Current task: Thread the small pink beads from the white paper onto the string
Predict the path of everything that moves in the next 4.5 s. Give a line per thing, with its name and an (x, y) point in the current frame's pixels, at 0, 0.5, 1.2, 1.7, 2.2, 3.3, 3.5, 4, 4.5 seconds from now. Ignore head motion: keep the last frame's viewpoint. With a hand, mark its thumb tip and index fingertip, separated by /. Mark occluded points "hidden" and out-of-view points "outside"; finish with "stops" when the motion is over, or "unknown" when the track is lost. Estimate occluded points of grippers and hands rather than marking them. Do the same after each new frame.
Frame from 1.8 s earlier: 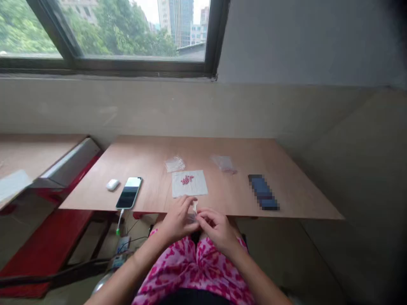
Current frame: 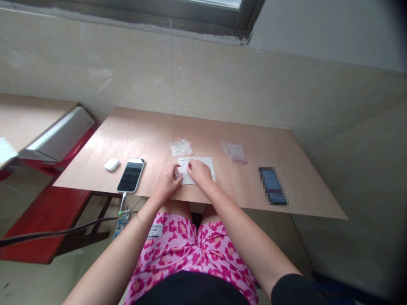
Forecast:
right hand: (190, 167)/(189, 168) (185, 166)/(183, 167) (187, 172)/(189, 173) (185, 167)/(184, 169) (206, 165)/(203, 164) (202, 164)/(198, 162) (204, 163)/(201, 163) (200, 164)/(197, 165) (200, 167)/(200, 167)

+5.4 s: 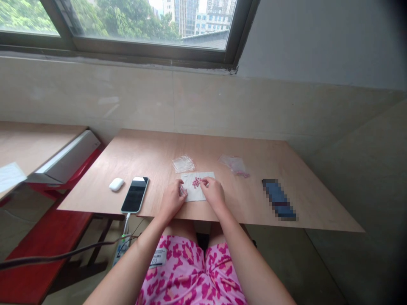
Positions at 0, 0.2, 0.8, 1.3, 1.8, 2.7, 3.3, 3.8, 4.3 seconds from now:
small clear zip bag: (182, 189) (182, 188) (182, 190) (183, 189) (182, 189) (194, 193) (219, 209) (220, 216) (217, 216)
left hand: (183, 191)/(184, 184) (183, 191)/(184, 184) (183, 191)/(184, 184) (183, 191)/(184, 184) (183, 191)/(183, 184) (198, 199)/(195, 182) (216, 207)/(212, 201) (218, 214)/(215, 215) (215, 215)/(215, 217)
right hand: (201, 182)/(199, 183) (202, 182)/(201, 183) (190, 185)/(188, 187) (200, 181)/(200, 181) (201, 182)/(199, 182) (201, 193)/(199, 193) (227, 206)/(224, 203) (223, 212)/(222, 211) (221, 214)/(220, 209)

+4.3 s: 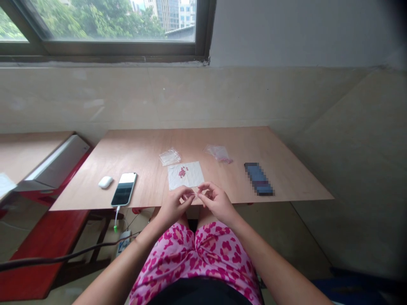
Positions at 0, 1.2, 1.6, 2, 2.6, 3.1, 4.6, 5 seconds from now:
left hand: (194, 196)/(195, 198) (194, 196)/(194, 197) (194, 195)/(193, 191) (194, 195)/(192, 191) (194, 195)/(190, 194) (194, 195)/(189, 192) (191, 191)/(188, 190) (191, 191)/(186, 189)

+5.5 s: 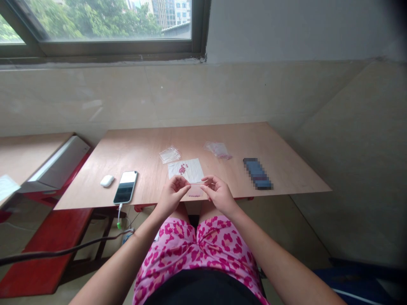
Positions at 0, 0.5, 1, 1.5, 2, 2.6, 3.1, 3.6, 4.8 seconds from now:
small clear zip bag: (195, 189) (195, 195) (195, 191) (193, 187) (195, 188) (214, 176) (220, 152) stops
left hand: (190, 187)/(186, 185) (195, 190)/(192, 189) (192, 188)/(187, 188) (189, 183)/(185, 184) (190, 185)/(185, 182) (179, 178)/(178, 178) (174, 169)/(176, 174) (177, 153)/(171, 148) (188, 154)/(188, 155)
right hand: (201, 186)/(202, 183) (196, 191)/(197, 188) (196, 190)/(199, 187) (200, 186)/(201, 184) (199, 190)/(201, 180) (217, 165)/(218, 167) (223, 151)/(223, 148) (216, 201)/(210, 195) (215, 199)/(210, 198)

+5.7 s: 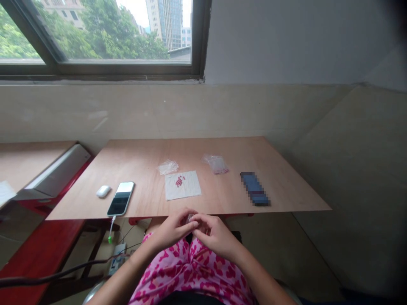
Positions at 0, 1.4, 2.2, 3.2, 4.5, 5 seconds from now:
small clear zip bag: (191, 219) hidden hidden (167, 192) stops
left hand: (199, 223)/(203, 217) (188, 251)/(193, 240) (187, 248)/(192, 240) (168, 196)/(168, 193) (167, 194)/(168, 191) (167, 194)/(168, 190)
right hand: (195, 229)/(188, 224) (191, 258)/(187, 251) (189, 258)/(185, 250) (188, 180)/(185, 177) (183, 176)/(183, 177) (182, 176)/(180, 176)

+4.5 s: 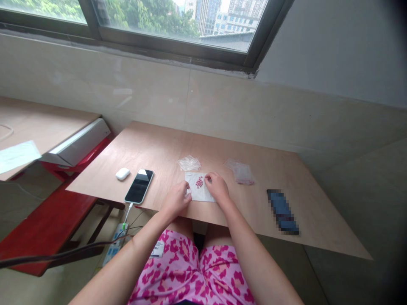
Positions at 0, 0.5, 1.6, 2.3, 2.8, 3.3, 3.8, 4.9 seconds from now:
right hand: (206, 178)/(205, 179) (205, 178)/(203, 178) (200, 186)/(199, 188) (193, 185)/(191, 187) (202, 184)/(202, 183) (202, 189)/(203, 183) (201, 188)/(201, 191) (196, 187)/(194, 188)

